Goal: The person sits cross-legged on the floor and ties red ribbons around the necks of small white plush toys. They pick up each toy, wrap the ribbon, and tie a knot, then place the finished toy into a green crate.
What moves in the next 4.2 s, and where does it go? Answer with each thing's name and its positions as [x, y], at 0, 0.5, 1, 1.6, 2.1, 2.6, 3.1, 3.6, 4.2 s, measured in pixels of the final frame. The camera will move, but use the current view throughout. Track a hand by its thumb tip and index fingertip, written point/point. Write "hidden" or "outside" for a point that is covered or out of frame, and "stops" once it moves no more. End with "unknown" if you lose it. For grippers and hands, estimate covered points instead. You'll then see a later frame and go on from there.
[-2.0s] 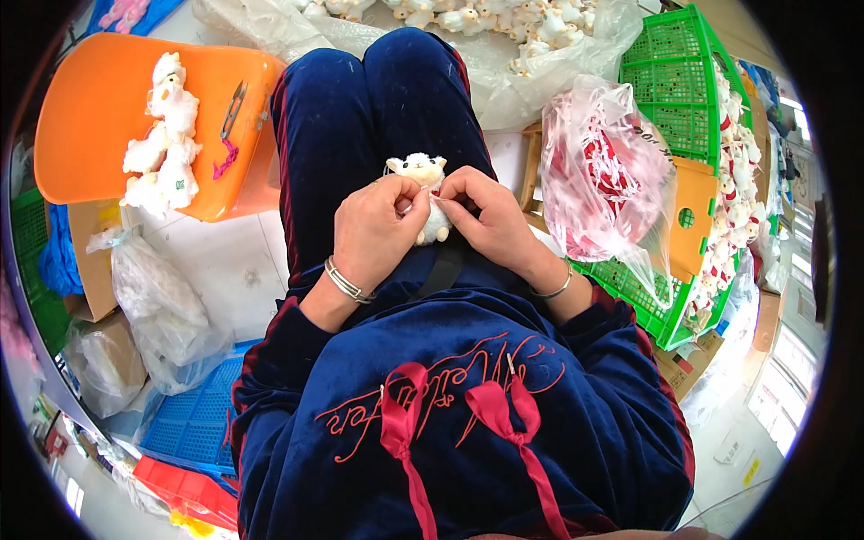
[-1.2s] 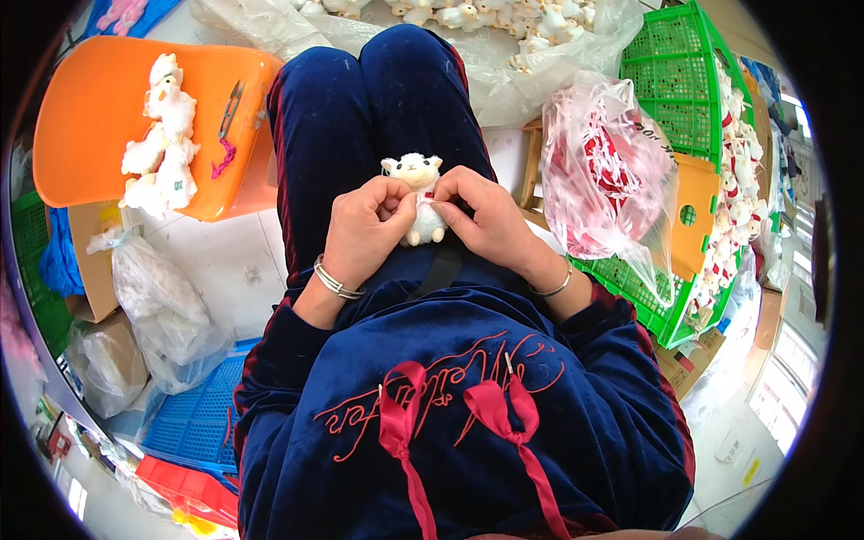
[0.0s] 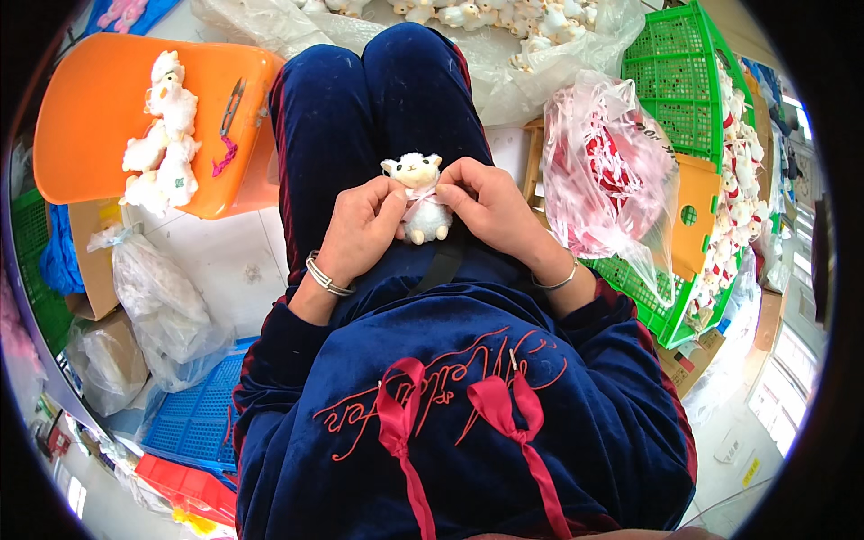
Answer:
red cape with pale pink ribbon: [420, 196] [428, 197] [430, 195] [430, 198] [427, 196] [430, 197] [441, 196] [437, 198] [429, 197]
left hand: [408, 193]/[410, 204] [415, 203]/[415, 205] [419, 200]/[414, 207] [410, 198]/[411, 208] [422, 205]/[415, 205] [416, 206]/[410, 209] [429, 203]/[416, 211] [421, 203]/[416, 208] [411, 195]/[411, 213]
right hand: [442, 188]/[443, 188] [447, 203]/[444, 194] [442, 193]/[449, 194] [450, 189]/[455, 200] [442, 207]/[443, 199] [452, 211]/[454, 203] [456, 201]/[450, 199] [444, 188]/[448, 197] [436, 206]/[444, 207]

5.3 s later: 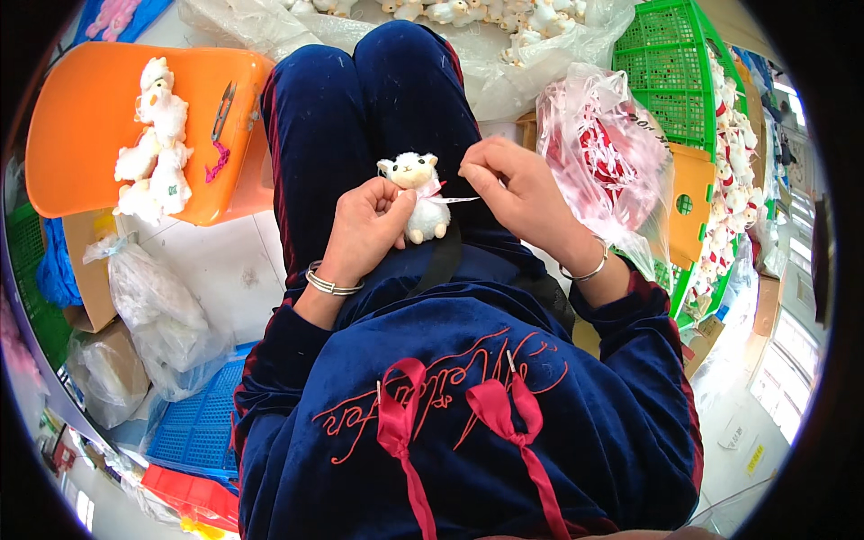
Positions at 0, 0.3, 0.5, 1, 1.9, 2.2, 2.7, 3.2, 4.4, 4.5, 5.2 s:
red cape with pale pink ribbon: [428, 196] [423, 192] [428, 192] [429, 192] [427, 191] [423, 192] [419, 192] [420, 196] [410, 190] stops
left hand: [413, 194]/[408, 208] [417, 197]/[408, 208] [419, 198]/[410, 209] [422, 199]/[410, 210] [413, 191]/[415, 210] [411, 189]/[414, 201] [402, 187]/[405, 200] [414, 211]/[403, 213] [401, 196]/[404, 214] [402, 195]/[404, 215] [420, 216]/[382, 178]
right hand: [468, 174]/[469, 174] [432, 194]/[441, 203] [431, 200]/[436, 210] [429, 201]/[436, 206] [438, 187]/[446, 194] [437, 178]/[441, 182] [440, 177]/[431, 189] [435, 186]/[433, 196] [428, 178]/[436, 182] [425, 180]/[434, 183] [433, 224]/[443, 183]

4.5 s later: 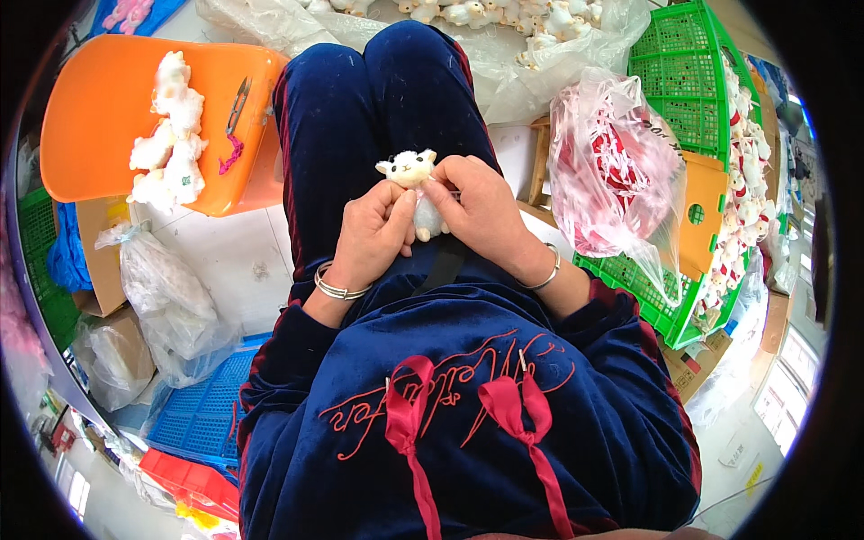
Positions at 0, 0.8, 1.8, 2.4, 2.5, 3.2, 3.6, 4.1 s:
white plush lamb: [420, 194] [419, 186] [444, 168] [471, 142] [525, 114] hidden hidden hidden
red cape with pale pink ribbon: [419, 189] [421, 185] [449, 163] [476, 123] [520, 92] hidden hidden hidden
left hand: [410, 195]/[412, 214] [429, 216]/[392, 177] [448, 219]/[433, 177] [437, 211]/[423, 153] [420, 202]/[411, 150] [265, 161]/[277, 156] [153, 185]/[153, 182] [204, 167]/[181, 156]
right hand: [433, 180]/[443, 183] [441, 224]/[452, 184] [453, 197]/[459, 166] [477, 179]/[495, 132] [542, 142]/[564, 110] [597, 165]/[608, 162] [604, 176]/[602, 175] [614, 180]/[618, 188]

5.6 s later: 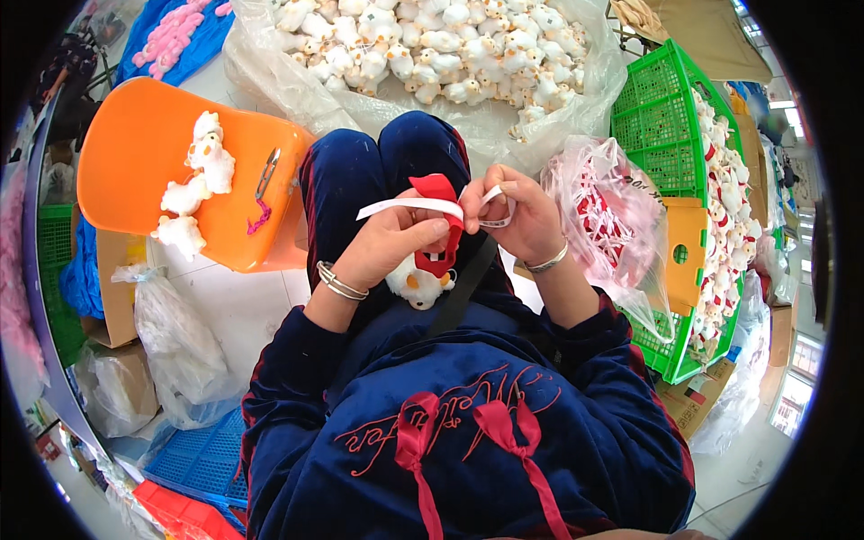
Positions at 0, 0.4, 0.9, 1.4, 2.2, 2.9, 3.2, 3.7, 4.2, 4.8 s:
red cape with pale pink ribbon: [440, 202] [457, 185] [450, 201] [416, 203] [415, 225] [411, 236] [424, 244] [342, 173] [421, 260] [440, 259]
red cape with pale pink ribbon: [431, 248] [375, 234] [275, 217] [201, 206] stops
left hand: [441, 227]/[451, 213] [377, 210]/[384, 209] [261, 181]/[250, 165] [403, 193]/[414, 186] [399, 222]/[408, 208] [393, 236]/[384, 206] [408, 247]/[411, 234] [336, 184]/[332, 182] [416, 301]/[422, 271] [412, 303]/[418, 269]
right hand: [506, 180]/[497, 196] [492, 173]/[491, 192] [478, 179]/[476, 203] [458, 248]/[469, 262] [434, 215]/[422, 205] [426, 235]/[430, 234] [428, 251]/[443, 250] [413, 305]/[429, 261] [428, 311]/[428, 271] [440, 267]/[433, 250]

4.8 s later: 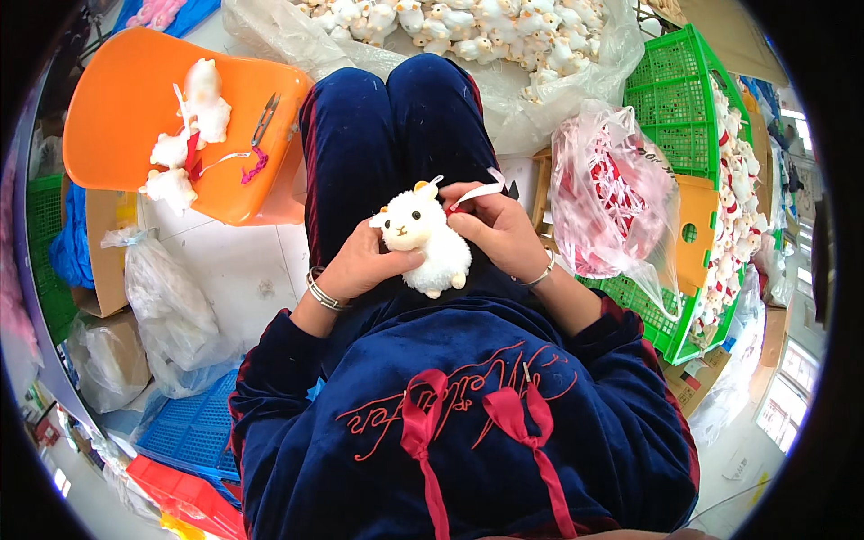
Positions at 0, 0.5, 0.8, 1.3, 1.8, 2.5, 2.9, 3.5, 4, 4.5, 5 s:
white plush lamb: [425, 240] [429, 222] [437, 217] [447, 220] [445, 218] [448, 219] [444, 213] [446, 212] [458, 214] [436, 208] [442, 206]
red cape with pale pink ribbon: [452, 211] [460, 211] [408, 225] [416, 230] [410, 227] [414, 228] [413, 228] [431, 218] [440, 216] [426, 205] [440, 208]
left hand: [421, 257]/[427, 221] [430, 238]/[426, 225] [442, 232]/[420, 223] [448, 237]/[431, 211] [441, 232]/[422, 220] [446, 236]/[413, 226] [444, 232]/[413, 227] [441, 225]/[423, 221] [457, 225]/[435, 213] [421, 218]/[412, 214] [434, 215]/[446, 213]
right hand: [452, 219]/[444, 202] [451, 211]/[454, 211] [461, 208]/[465, 207] [471, 216]/[471, 215] [474, 207]/[468, 212] [481, 226]/[483, 226] [479, 220]/[480, 224] [461, 217]/[468, 216] [475, 222]/[479, 220] [445, 217]/[448, 210] [453, 223]/[452, 219]

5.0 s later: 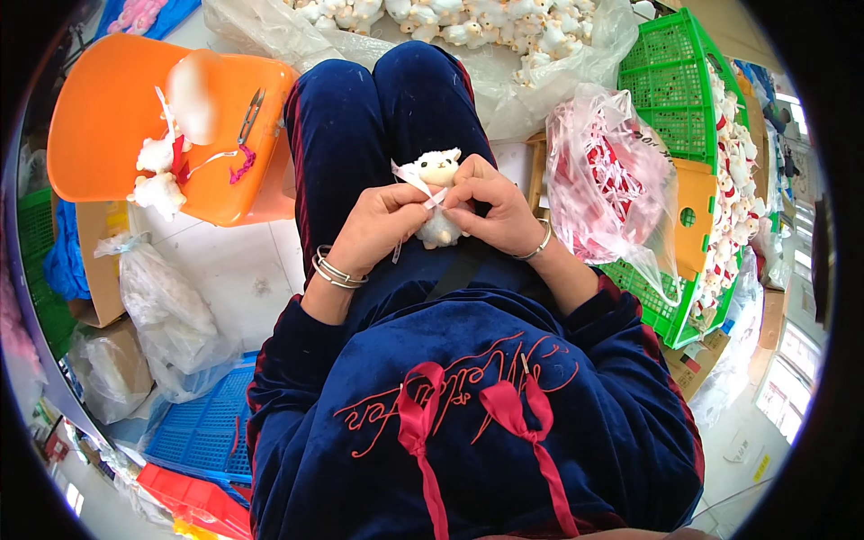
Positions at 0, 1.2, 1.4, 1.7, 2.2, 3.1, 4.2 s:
red cape with pale pink ribbon: [435, 200] [435, 191] [443, 197] [452, 189] [443, 188] [455, 196] [436, 204]
left hand: [429, 207]/[441, 204] [441, 201]/[442, 195] [442, 204]/[440, 195] [445, 206]/[446, 197] [438, 193]/[432, 190] [450, 209]/[448, 204] [426, 207]/[423, 202]
right hand: [448, 214]/[448, 210] [451, 190]/[455, 182] [457, 174]/[461, 176] [460, 169]/[459, 173] [458, 210]/[456, 202] [471, 199]/[469, 192] [449, 203]/[455, 186]

